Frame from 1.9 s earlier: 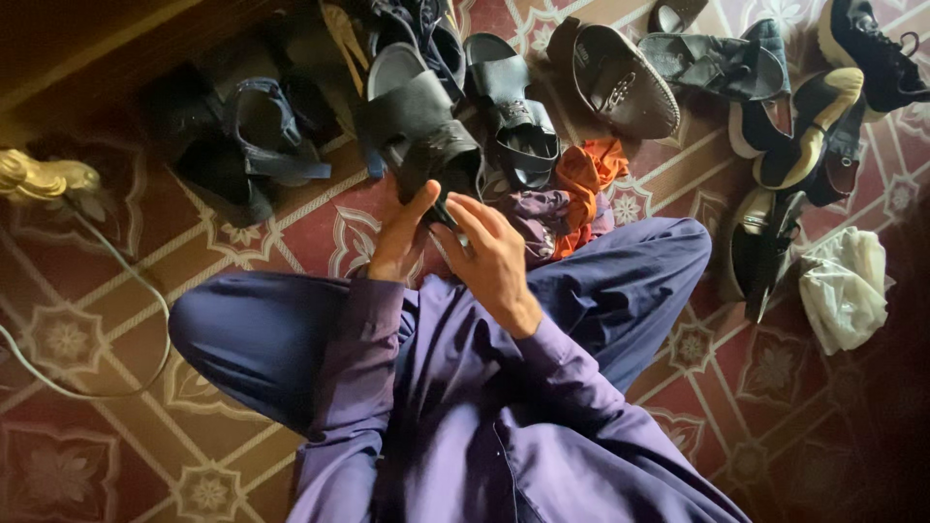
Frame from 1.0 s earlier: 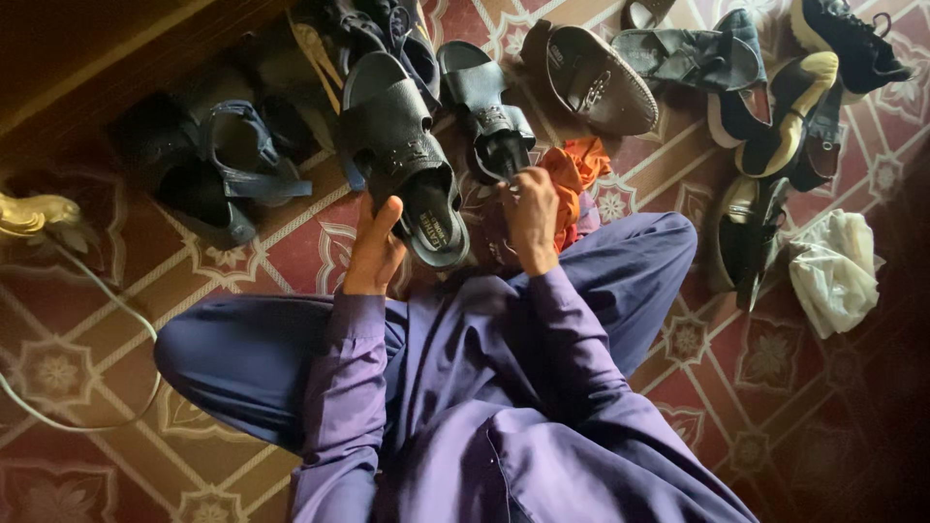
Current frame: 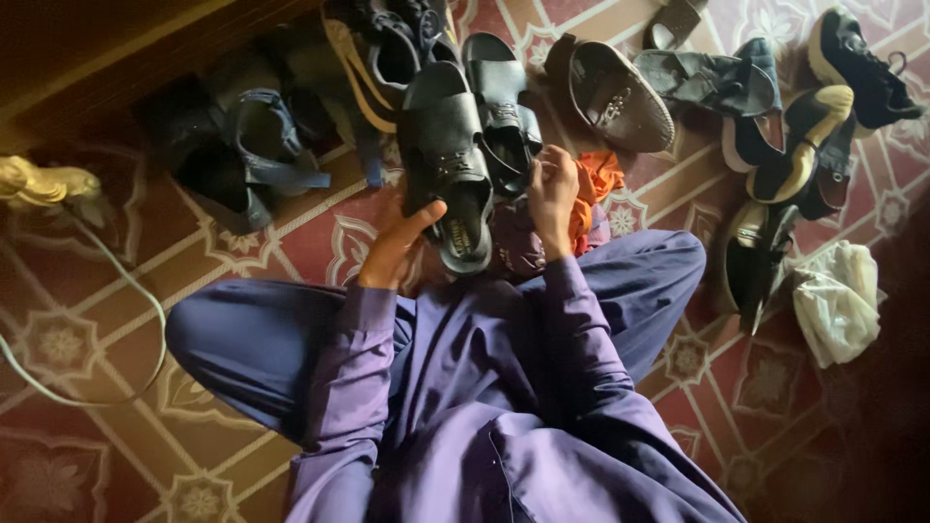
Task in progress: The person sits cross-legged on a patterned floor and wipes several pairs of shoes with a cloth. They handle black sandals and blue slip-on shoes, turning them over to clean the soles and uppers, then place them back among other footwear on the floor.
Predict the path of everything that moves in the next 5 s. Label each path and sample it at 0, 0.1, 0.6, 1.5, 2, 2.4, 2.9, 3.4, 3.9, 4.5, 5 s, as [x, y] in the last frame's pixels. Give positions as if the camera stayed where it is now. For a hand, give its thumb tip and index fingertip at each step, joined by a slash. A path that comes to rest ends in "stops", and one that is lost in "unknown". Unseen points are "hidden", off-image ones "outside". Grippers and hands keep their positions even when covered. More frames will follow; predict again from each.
black leather sandal: [448, 160] [446, 164] [448, 164] [261, 148] [246, 148] [239, 146] [219, 155] stops
black leather sandal: [503, 110] [501, 110] [509, 111] [329, 118] [319, 131] [313, 123] [318, 134] stops
orange and purple cloth: [574, 211] [574, 211] [574, 211] [574, 211] [574, 211] [574, 211] [574, 211] [574, 211] [581, 213] [629, 212] [679, 212]
brown loafer: [616, 96] [616, 96] [616, 96] [616, 96] [616, 96] [616, 96] [616, 96] [616, 96] [616, 96] [601, 122] [581, 120]
left hand: [439, 209]/[430, 168] [441, 210]/[435, 168] [456, 222]/[433, 161] [278, 197]/[223, 168] [254, 200]/[218, 181] [261, 204]/[196, 176] [270, 191]/[252, 144] [478, 179]/[495, 168] [605, 148]/[613, 130] [594, 149]/[592, 142] [735, 173]/[773, 154]
right hand: [531, 160]/[547, 148] [525, 149]/[544, 138] [534, 141]/[542, 132] [375, 160]/[379, 140] [366, 167]/[370, 143] [366, 176]/[378, 146] [528, 191]/[529, 183] [542, 231]/[551, 215] [612, 197]/[613, 199] [711, 199]/[703, 198] [728, 206]/[713, 190]

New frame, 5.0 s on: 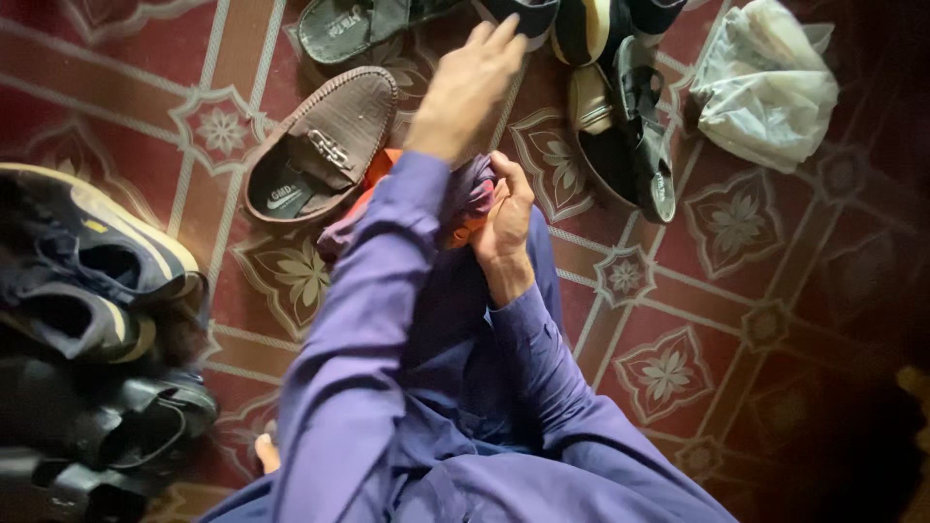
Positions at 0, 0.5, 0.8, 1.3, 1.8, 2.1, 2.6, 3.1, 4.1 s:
orange and purple cloth: [450, 203] [451, 207] [432, 226] [377, 266] [340, 275] [332, 280] [349, 267] [347, 266] [316, 320]
blue slip-on shoe with white sole: [520, 15] [504, 26] [476, 77] [328, 195] [229, 299] [219, 328] [223, 320] [226, 295] [191, 323]
left hand: [501, 79]/[517, 33] [485, 102]/[480, 82] [444, 114]/[439, 117] [316, 280]/[307, 265] [265, 364]/[259, 361] [251, 379]/[243, 378] [269, 348]/[236, 339] [220, 327]/[234, 312] [124, 390]/[170, 329]
right hand: [496, 156]/[470, 148] [486, 160]/[476, 164] [471, 145]/[450, 154] [346, 225]/[353, 223] [267, 332]/[267, 318] [295, 320]/[313, 302] [403, 182]/[368, 197] [386, 191]/[366, 194] [357, 291]/[308, 233]

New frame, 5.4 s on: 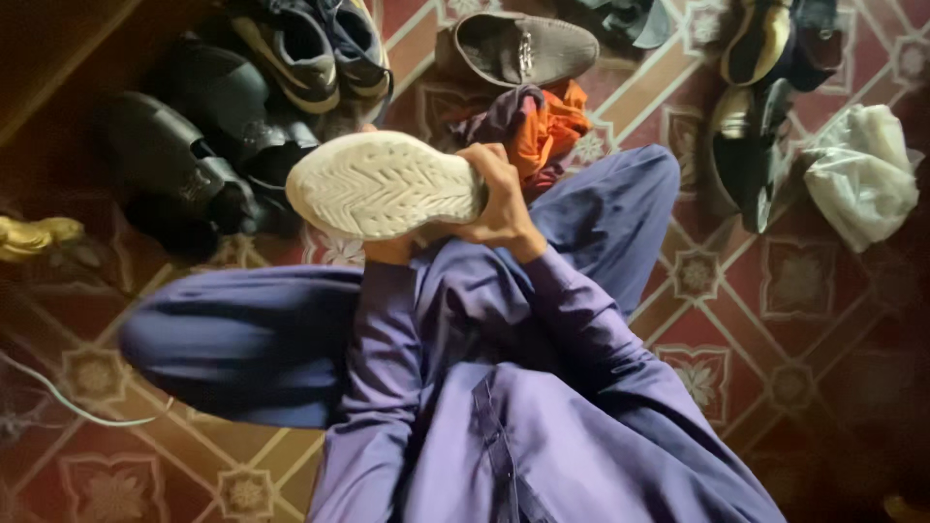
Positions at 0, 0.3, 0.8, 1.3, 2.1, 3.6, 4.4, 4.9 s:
orange and purple cloth: [530, 131] [530, 131] [530, 131] [530, 131] [472, 145] [476, 170] [457, 186] [466, 178]
blue slip-on shoe with white sole: [389, 186] [396, 174] [414, 121] [396, 136] [393, 187] [419, 148] [404, 171] [417, 185]
left hand: [371, 172]/[395, 141] [386, 146]/[421, 122] [339, 150]/[389, 116] [389, 159]/[407, 136] [413, 190]/[420, 176] [362, 182]/[403, 191] [445, 206]/[442, 191] [467, 218]/[451, 183]
right hand: [428, 221]/[446, 163] [444, 205]/[464, 156] [432, 191]/[421, 179] [543, 125]/[573, 120] [447, 172]/[432, 144] [442, 214]/[434, 177] [449, 237]/[426, 201] [475, 168]/[464, 146]

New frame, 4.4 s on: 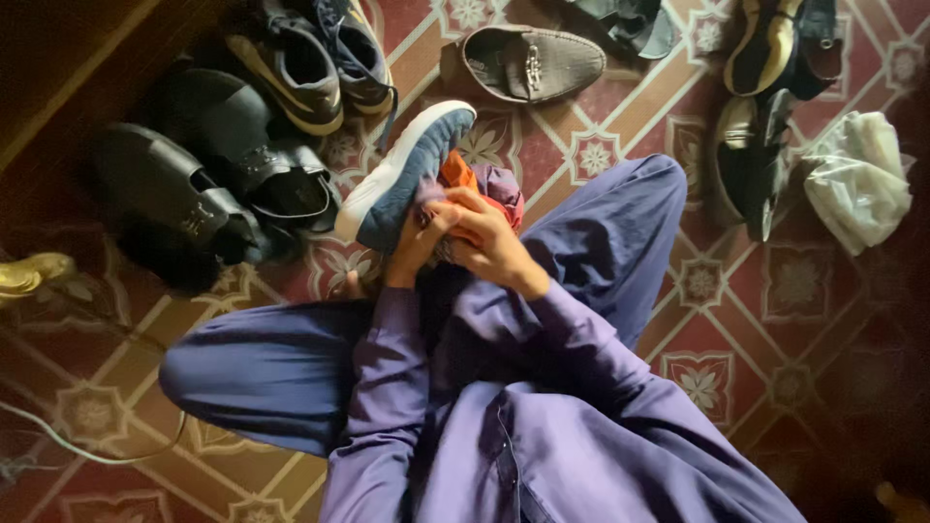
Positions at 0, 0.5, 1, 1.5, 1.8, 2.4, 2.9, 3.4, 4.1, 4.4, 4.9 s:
orange and purple cloth: [468, 196] [478, 188] [498, 174] [481, 185] [513, 175] [517, 173] [489, 186] [490, 156] [479, 207] [493, 217] [486, 264]
blue slip-on shoe with white sole: [404, 174] [418, 189] [428, 194] [424, 186] [430, 194] [437, 168] [433, 159] [438, 158] [410, 149] [435, 169] [465, 140]
left hand: [447, 210]/[443, 193] [470, 222]/[453, 187] [468, 229]/[457, 190] [461, 222]/[451, 189] [470, 226]/[454, 188] [412, 207]/[416, 187] [370, 191]/[404, 161] [382, 186]/[403, 169] [359, 184]/[380, 166] [384, 189]/[422, 175] [448, 205]/[459, 177]
right hand: [455, 245]/[432, 209] [482, 175]/[472, 154] [506, 156]/[491, 126] [451, 212]/[446, 202] [533, 154]/[528, 114] [544, 155]/[546, 109] [449, 242]/[446, 196] [494, 175]/[483, 112] [471, 252]/[475, 176] [481, 248]/[477, 192] [518, 197]/[475, 206]

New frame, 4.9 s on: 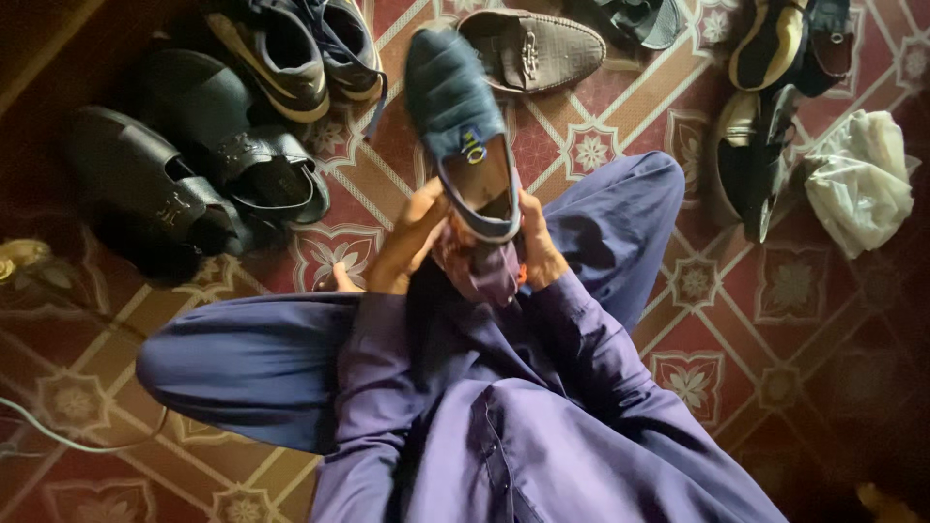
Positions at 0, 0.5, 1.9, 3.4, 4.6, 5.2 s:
orange and purple cloth: [482, 259] [493, 203] [492, 205] [492, 191] [495, 211] [482, 204]
blue slip-on shoe with white sole: [465, 131] [413, 144] [433, 141] [441, 146] [450, 146] [417, 142]
left hand: [445, 197]/[457, 168] [437, 227]/[422, 186] [386, 183]/[431, 170] [395, 189]/[432, 185] [402, 191]/[431, 183] [384, 165]/[423, 164]
right hand: [518, 191]/[474, 199] [508, 196]/[487, 211] [465, 208]/[471, 196] [459, 237]/[451, 228] [472, 277]/[448, 248] [483, 256]/[457, 216]

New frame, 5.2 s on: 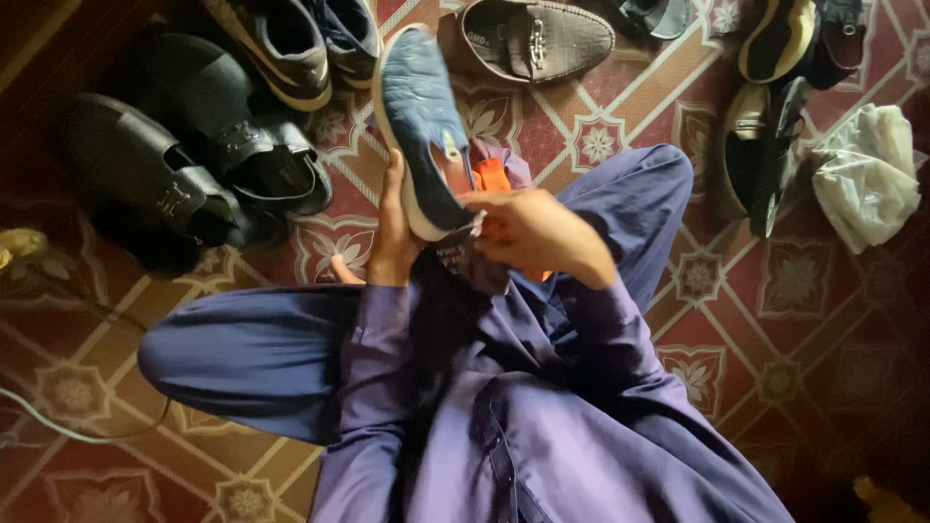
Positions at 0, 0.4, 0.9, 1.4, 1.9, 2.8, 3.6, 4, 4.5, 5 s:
orange and purple cloth: [491, 196] [480, 193] [486, 176] [487, 198] [488, 191] [471, 148] [480, 153] [529, 126] [525, 112] [607, 79]
blue slip-on shoe with white sole: [424, 131] [405, 116] [396, 131] [422, 114] [444, 138] [460, 169] [466, 167] [464, 162] [481, 153] [531, 96]
left hand: [390, 153]/[430, 154] [423, 158]/[419, 148] [362, 148]/[402, 129] [381, 153]/[413, 131] [395, 167]/[426, 155] [428, 179]/[445, 179] [448, 184]/[445, 150] [448, 186]/[444, 147] [474, 176]/[455, 107] [492, 134]/[491, 108]
right hand: [491, 250]/[465, 208] [471, 229]/[467, 169] [456, 206]/[460, 187] [466, 232]/[487, 221] [478, 225]/[482, 229] [472, 189]/[458, 152] [474, 168]/[459, 149] [553, 83]/[554, 41] [532, 101]/[532, 68] [616, 53]/[617, 22]

